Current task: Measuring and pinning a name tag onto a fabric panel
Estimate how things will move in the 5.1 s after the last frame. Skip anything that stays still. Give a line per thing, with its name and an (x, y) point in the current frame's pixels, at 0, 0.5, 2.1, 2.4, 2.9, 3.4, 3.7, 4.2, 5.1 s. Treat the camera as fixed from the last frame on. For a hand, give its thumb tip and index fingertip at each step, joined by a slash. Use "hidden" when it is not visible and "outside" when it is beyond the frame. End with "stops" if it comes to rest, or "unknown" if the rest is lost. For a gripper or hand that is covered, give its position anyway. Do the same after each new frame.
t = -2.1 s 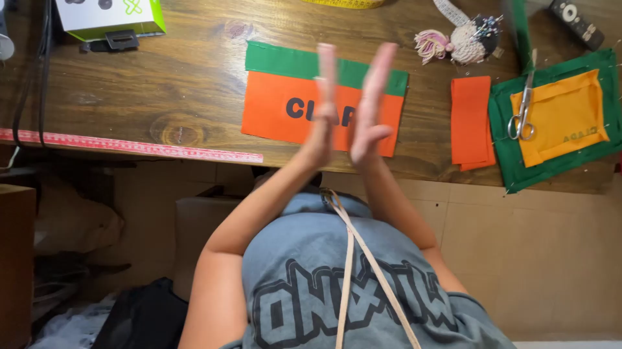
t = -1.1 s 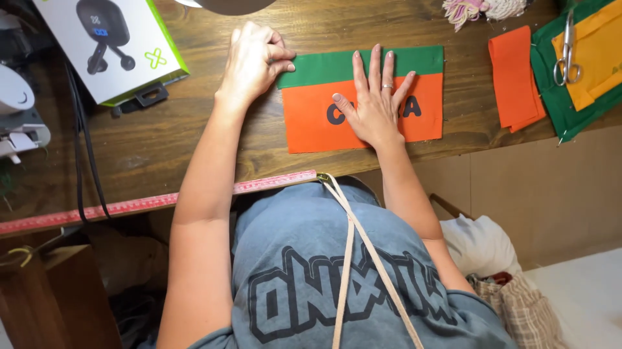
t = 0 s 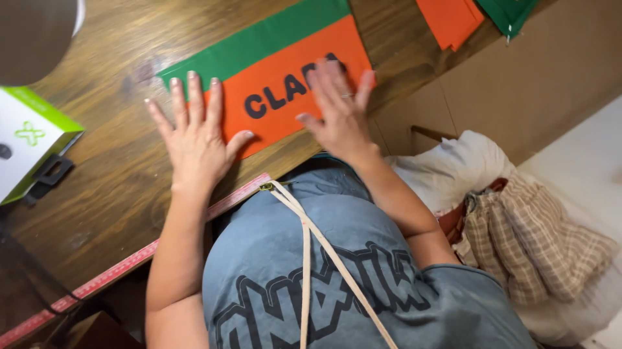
yellow and white measuring tape: hidden hidden outside (226, 14) (212, 63) (147, 136) (163, 131) (168, 127) (184, 135)
left hand: (256, 132)/(215, 79) (331, 114)/(305, 61) (309, 211)/(324, 204) (312, 94)/(273, 37) (153, 64)/(133, 93) (242, 120)/(223, 79) (327, 95)/(321, 80) (327, 69)/(321, 76) (298, 88)/(309, 85)
right hand: (296, 116)/(310, 72) (341, 87)/(348, 50) outside (283, 108)/(266, 87) outside (320, 125)/(312, 122) (341, 45)/(338, 32) (430, 10)/(429, 20) (369, 65)/(369, 53)

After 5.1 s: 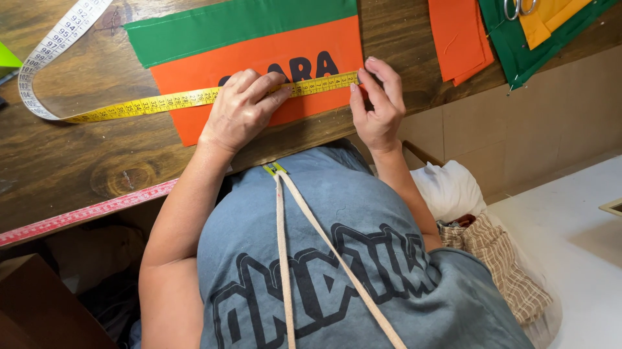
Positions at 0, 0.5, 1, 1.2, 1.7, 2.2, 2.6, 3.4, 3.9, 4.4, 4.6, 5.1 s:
yellow and white measuring tape: (131, 109) (130, 106) (130, 108) (130, 108) (129, 108) (128, 109) (123, 113) (127, 127) (111, 128) (109, 130) (97, 126) (93, 128)
left hand: (277, 87)/(289, 87) (275, 87)/(287, 89) (275, 87)/(288, 89) (277, 87)/(288, 89) (276, 88)/(287, 90) (273, 103)/(288, 91) (275, 89)/(270, 88) (254, 103)/(245, 101) (246, 102)/(235, 103) (123, 120)/(117, 115) (111, 115)/(106, 110) (111, 118)/(108, 113)
right hand: (358, 82)/(360, 70) (359, 80)/(366, 74) (361, 79)/(355, 73) (362, 81)/(356, 74) (349, 78)/(356, 78) (344, 77)/(359, 77) (345, 77)/(360, 74) (359, 76)/(363, 68) (347, 82)/(354, 82) (241, 94)/(248, 92) (229, 99)/(239, 92) (223, 109)/(231, 94)

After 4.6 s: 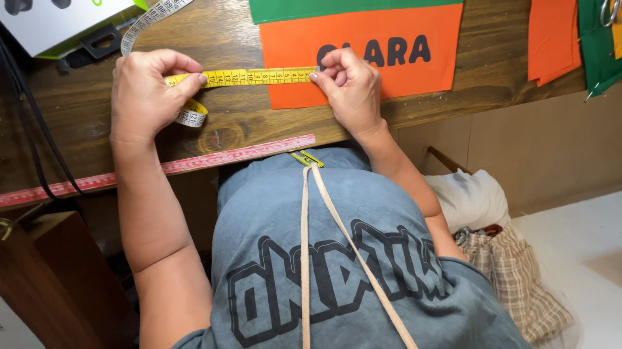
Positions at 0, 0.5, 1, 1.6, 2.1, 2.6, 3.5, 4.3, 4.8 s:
orange and green CLARA fabric panel: (360, 41) (360, 41) (360, 41) (360, 41) (360, 41) (360, 41) (360, 41) (376, 109) (370, 112)
yellow and white measuring tape: (190, 83) (167, 89) (163, 93) (160, 94) (141, 91) (155, 84) outside stops
left hand: (200, 75)/(197, 70) (199, 78)/(197, 73) (199, 79)/(197, 74) (198, 77)/(195, 70) (270, 75)/(282, 74) (269, 71)/(276, 72) (280, 90)/(269, 87) (321, 78)/(298, 72) (312, 73)/(294, 75)
right hand: (313, 74)/(326, 67) (307, 82)/(320, 68) (308, 79)/(317, 64) (310, 76)/(311, 68) (308, 75)/(309, 69) (306, 73)/(307, 66) (327, 55)/(324, 41) (341, 52)/(339, 29) (336, 48)/(346, 38)

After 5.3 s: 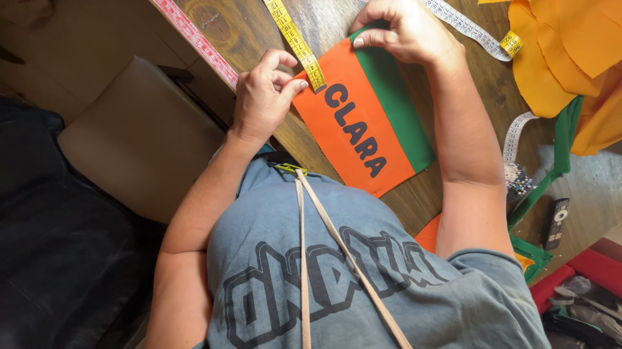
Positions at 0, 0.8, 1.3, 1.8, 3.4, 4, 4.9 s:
orange and green CLARA fabric panel: (362, 115) (360, 110) (342, 101) (342, 77) hidden (359, 86) (359, 86)
yellow and white measuring tape: (282, 17) (282, 17) (282, 17) (282, 17) (282, 17) (170, 145) (160, 122)
left hand: (306, 83)/(293, 69) (298, 70)/(308, 62) (260, 117)/(275, 62) (270, 124)/(262, 46) unknown
right hand: (353, 44)/(352, 35) (343, 27)/(363, 3) (288, 113)/(293, 76) (314, 108)/(340, 65) (301, 105)/(309, 64) (299, 108)/(308, 65) (289, 118)/(306, 65)

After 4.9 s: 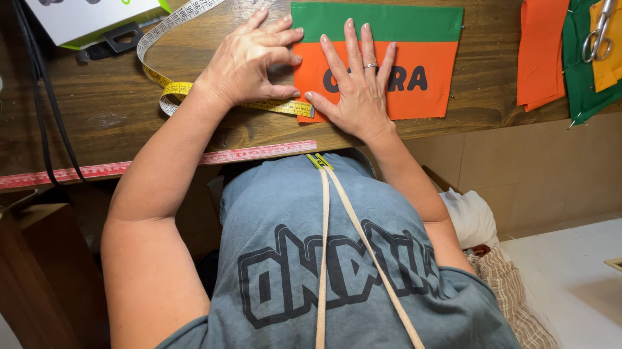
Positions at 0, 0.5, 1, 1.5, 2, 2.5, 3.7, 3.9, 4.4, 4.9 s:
yellow and white measuring tape: (177, 90) (177, 90) (177, 90) (177, 90) (177, 90) (184, 86) (185, 56) (182, 59) (171, 62) (171, 58)
left hand: (297, 91)/(298, 58) (294, 101)/outside (295, 105)/outside (293, 104)/(294, 32) (293, 89)/(292, 33) (297, 67)/(296, 35) (277, 28)/(310, 28) (286, 25)/(308, 26) (287, 22)/(299, 30) (287, 19)/(287, 26)
right hand: (303, 93)/(322, 37) (291, 67)/outside (288, 36)/outside (284, 8)/outside (298, 93)/(315, 81) (308, 110)/(317, 107) (454, 23)/(458, 23) (456, 21)/(456, 25) (461, 17)/(462, 21) (462, 15)/(461, 27)

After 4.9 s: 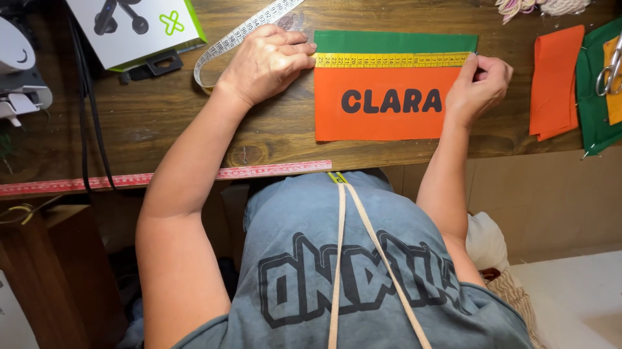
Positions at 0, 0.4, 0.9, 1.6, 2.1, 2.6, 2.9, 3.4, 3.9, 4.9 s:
orange and green CLARA fabric panel: (393, 85) (393, 85) (393, 85) (393, 85) (395, 86) (390, 79) (390, 78) (382, 77) (380, 80) (391, 80)
yellow and white measuring tape: (204, 86) (202, 86) (206, 82) (219, 82) (230, 84) stops
left hand: (312, 59)/(311, 64) (300, 58)/(303, 64) (301, 63)/(303, 62) (326, 79)/(307, 15) (322, 76)/(325, 71) (327, 82)/(329, 79) (329, 78)/(330, 71) (328, 81)/(328, 59) (330, 81)/(328, 60) (315, 71)/(325, 50)
right hand: (476, 56)/(474, 67) (475, 55)/(472, 67) (476, 55)/(474, 67) (405, 32)/(407, 24) (325, 52)/(318, 33) (313, 40)/(312, 26) (315, 39)/(318, 21) (306, 35)/(319, 26) (308, 36)/(318, 30) (309, 37)/(315, 23)

